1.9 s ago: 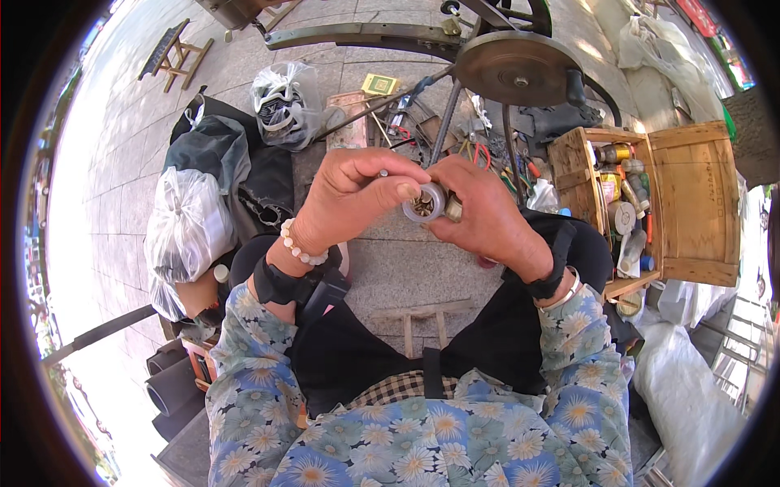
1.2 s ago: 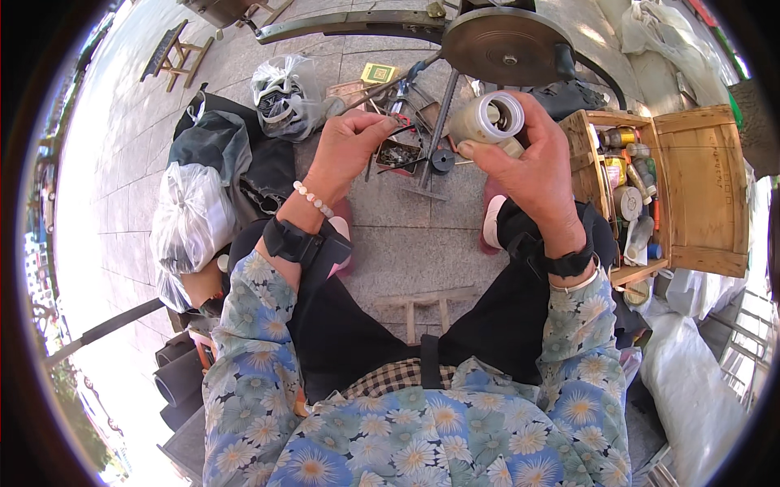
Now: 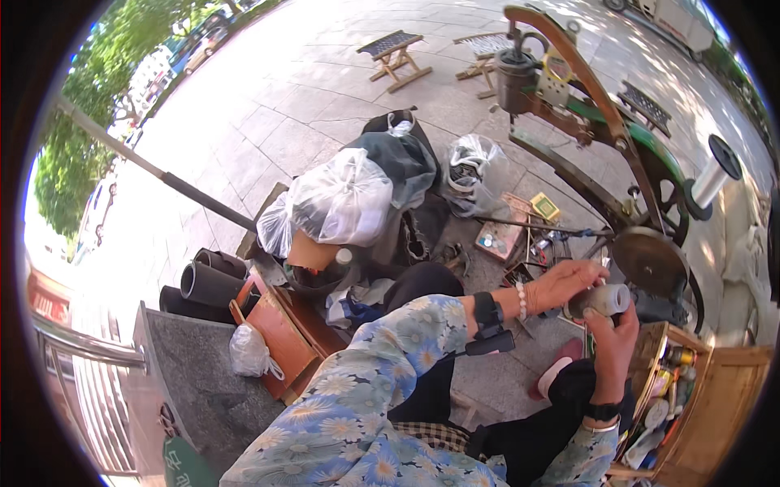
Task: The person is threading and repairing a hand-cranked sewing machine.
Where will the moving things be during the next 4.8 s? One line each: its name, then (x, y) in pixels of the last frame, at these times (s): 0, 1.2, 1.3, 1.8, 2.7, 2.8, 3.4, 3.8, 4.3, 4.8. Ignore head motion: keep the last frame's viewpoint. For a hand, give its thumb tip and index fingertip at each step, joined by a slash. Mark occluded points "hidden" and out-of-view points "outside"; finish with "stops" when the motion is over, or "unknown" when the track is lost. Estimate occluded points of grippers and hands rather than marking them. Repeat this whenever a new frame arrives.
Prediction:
small translucent plastic needle bottle: (600, 301) (589, 303) (588, 303) (585, 328) (576, 308) (575, 308) (561, 283) (554, 276) (555, 278) (547, 278)
cream bottle cap: hidden hidden hidden hidden (604, 290) (603, 290) (593, 281) (585, 275) (587, 272) (579, 274)
left hand: (596, 274)/(603, 275) (585, 321)/(591, 292) (586, 321)/(591, 293) (595, 321)/(591, 329) (586, 290)/(582, 309) (585, 289)/(581, 309) (563, 291)/(568, 273) (553, 268)/(556, 262) (554, 268)/(557, 265) (546, 266)/(554, 259)
right hand: (591, 312)/(604, 294) (617, 273)/(607, 276) (615, 274)/(607, 274) (614, 297)/(609, 296) (618, 280)/(604, 272) (618, 280)/(604, 272) (580, 269)/(578, 262) (585, 284)/(580, 262) (575, 286)/(591, 260) (565, 288)/(584, 260)

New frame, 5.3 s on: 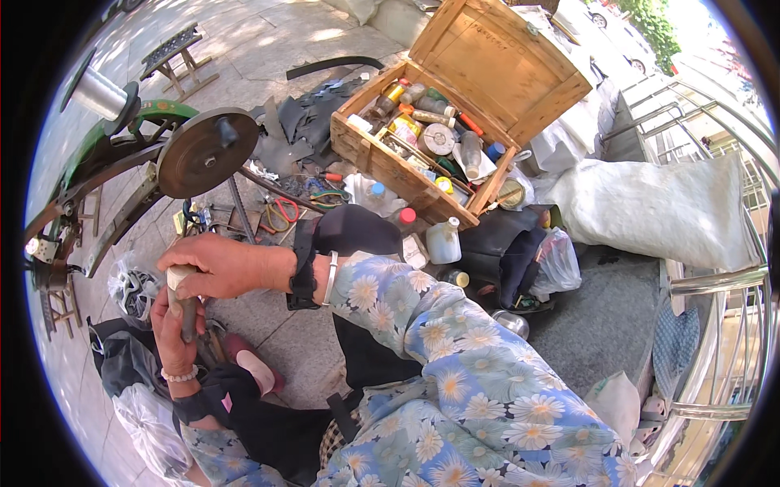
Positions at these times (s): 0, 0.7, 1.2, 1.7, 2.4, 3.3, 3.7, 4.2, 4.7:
small translucent plastic needle bottle: (185, 307) (416, 132) (435, 159) hidden hidden hidden hidden hidden hidden
cream bottle cap: (182, 278) (466, 118) (449, 165) hidden hidden hidden hidden hidden hidden
hinged wooden toolbox lid: (500, 67) (500, 67) (500, 67) (500, 67) (497, 56) (450, 62) (430, 131) (298, 197) (298, 197)
sewing machine needle: hidden hidden (267, 268) hidden hidden hidden hidden (186, 286) hidden
left hand: (170, 304)/(185, 285) (172, 275)/(206, 270) (255, 278)/(255, 276) (255, 291)/(250, 282) (235, 305)/(231, 298) (258, 287)/(253, 277) (249, 290)/(241, 285) (195, 297)/(190, 283) unknown
right hand: (185, 299)/(166, 271) (473, 109)/(453, 97) (444, 158)/(450, 158) (436, 142)/(447, 135) (518, 45)/(529, 30) (476, 61)/(485, 66) (422, 166)/(424, 166) (326, 218)/(312, 210) unknown

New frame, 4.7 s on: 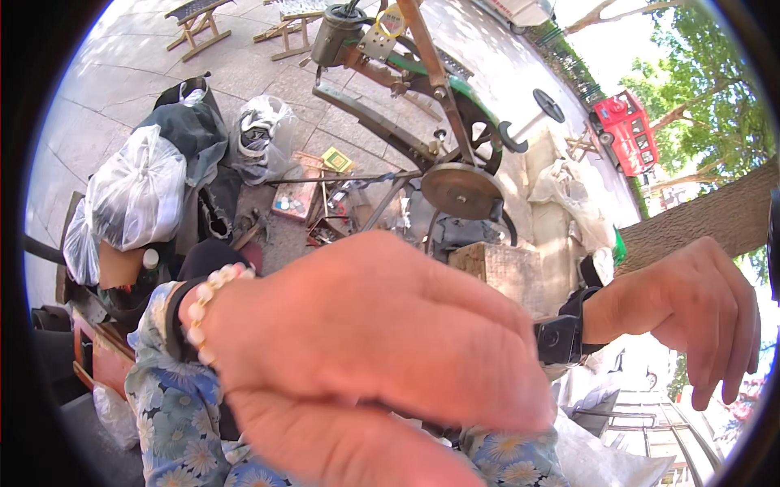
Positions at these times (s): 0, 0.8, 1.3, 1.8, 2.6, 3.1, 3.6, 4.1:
left hand: (368, 466)/(454, 377) (474, 383)/(480, 287) (518, 345)/(498, 277) (456, 443)/(459, 365) (492, 360)/(464, 305) (493, 334)/(463, 291) (442, 338)/(404, 297) (421, 293)/(383, 262)
right hand: (735, 362)/(734, 366) (388, 311)/(380, 296) (370, 308)/(365, 291) (350, 314)/(347, 297) (349, 311)/(347, 296) (352, 311)/(350, 294) stops

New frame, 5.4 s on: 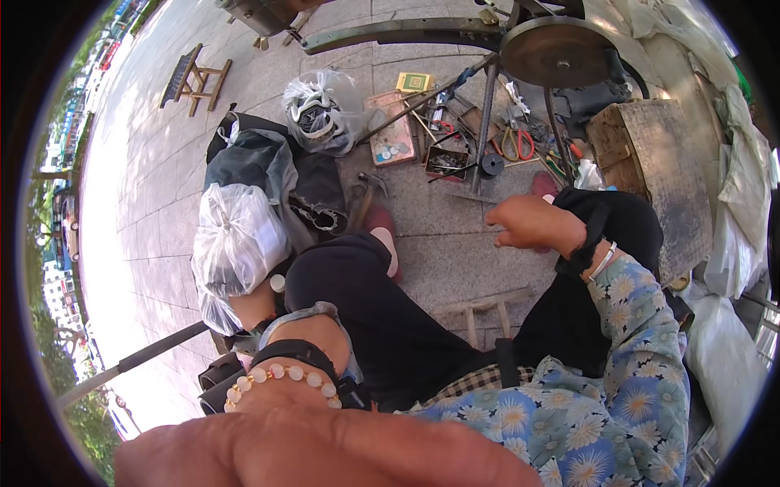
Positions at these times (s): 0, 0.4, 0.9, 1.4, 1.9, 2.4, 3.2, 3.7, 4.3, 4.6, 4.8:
left hand: (274, 366)/(233, 364) (301, 315)/(256, 359) (275, 402)/(244, 425) (255, 449)/(237, 460) outside outside (263, 467)/(251, 475) (601, 379)/(596, 356) (353, 191)/(369, 197) (298, 201)/(318, 204) (288, 205)/(310, 207)
right hand: (501, 242)/(496, 223) (506, 242)/(498, 224) (501, 242)/(494, 225) (506, 241)/(503, 223) (503, 242)/(496, 226) (505, 243)/(498, 226) (506, 242)/(500, 226) (507, 243)/(500, 226) (467, 182)/(465, 174) (460, 141)/(461, 134) (454, 138)/(453, 127)

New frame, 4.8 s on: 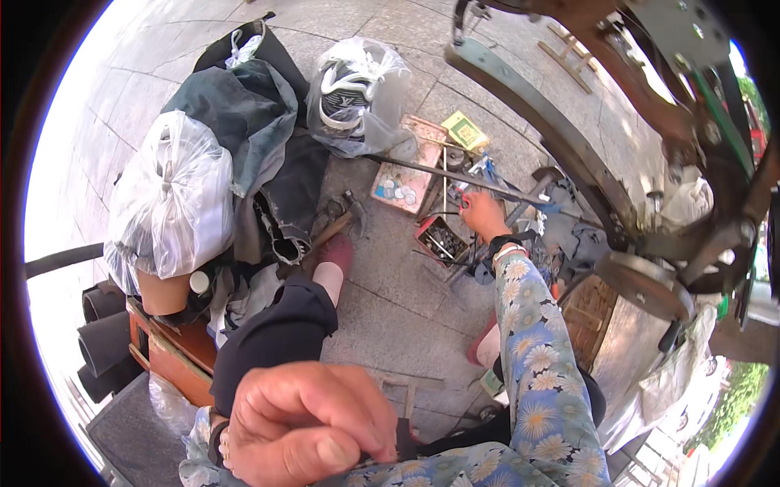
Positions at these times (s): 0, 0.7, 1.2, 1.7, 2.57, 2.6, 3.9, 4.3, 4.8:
red and black handled screwdriver: hidden (478, 176) (483, 264) (551, 349) (562, 325) (561, 326) (538, 325) (504, 326) (492, 358)
left hand: (335, 449)/(364, 441) (337, 451)/(368, 442) (431, 323)/(442, 328) (536, 338)/(531, 324) (534, 344)/(536, 330) (534, 343)/(536, 329) (526, 337)/(534, 319) (502, 304)/(505, 287) (525, 312)/(529, 315)
right hand: (459, 213)/(464, 199) (465, 193)/(468, 184) (487, 257)/(484, 243) (547, 366)/(560, 318) (560, 335)/(554, 315) (562, 335)/(554, 317) (552, 322)/(543, 325) (522, 358)/(523, 357) (536, 355)/(530, 342)

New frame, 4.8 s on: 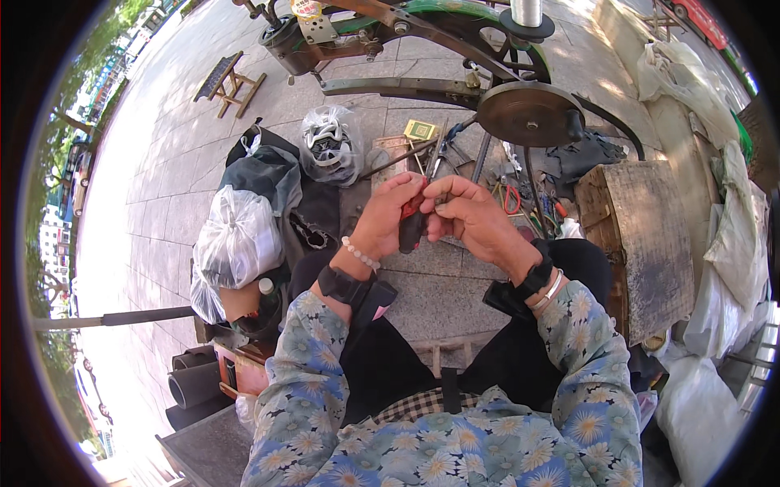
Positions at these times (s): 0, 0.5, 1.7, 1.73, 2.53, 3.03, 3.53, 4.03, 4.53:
red and black handled screwdriver: (414, 217) (420, 214) (443, 204) (443, 204) (443, 213) (434, 217) (440, 226) (457, 185) (463, 192)
left hand: (417, 177)/(428, 181) (422, 183)/(440, 189) (434, 210)/(433, 205) (432, 209)/(430, 204) (436, 207)/(431, 210) (431, 205)/(433, 207) (430, 203)/(431, 206) (415, 248)/(417, 245) (407, 247)/(409, 243)
right hand: (441, 199)/(430, 192) (453, 164)/(441, 161) (462, 158)/(456, 171) (462, 158)/(456, 171) (445, 173)/(449, 187) (435, 186)/(441, 196) (454, 166)/(454, 181) (490, 142)/(484, 158) (502, 142)/(488, 157)

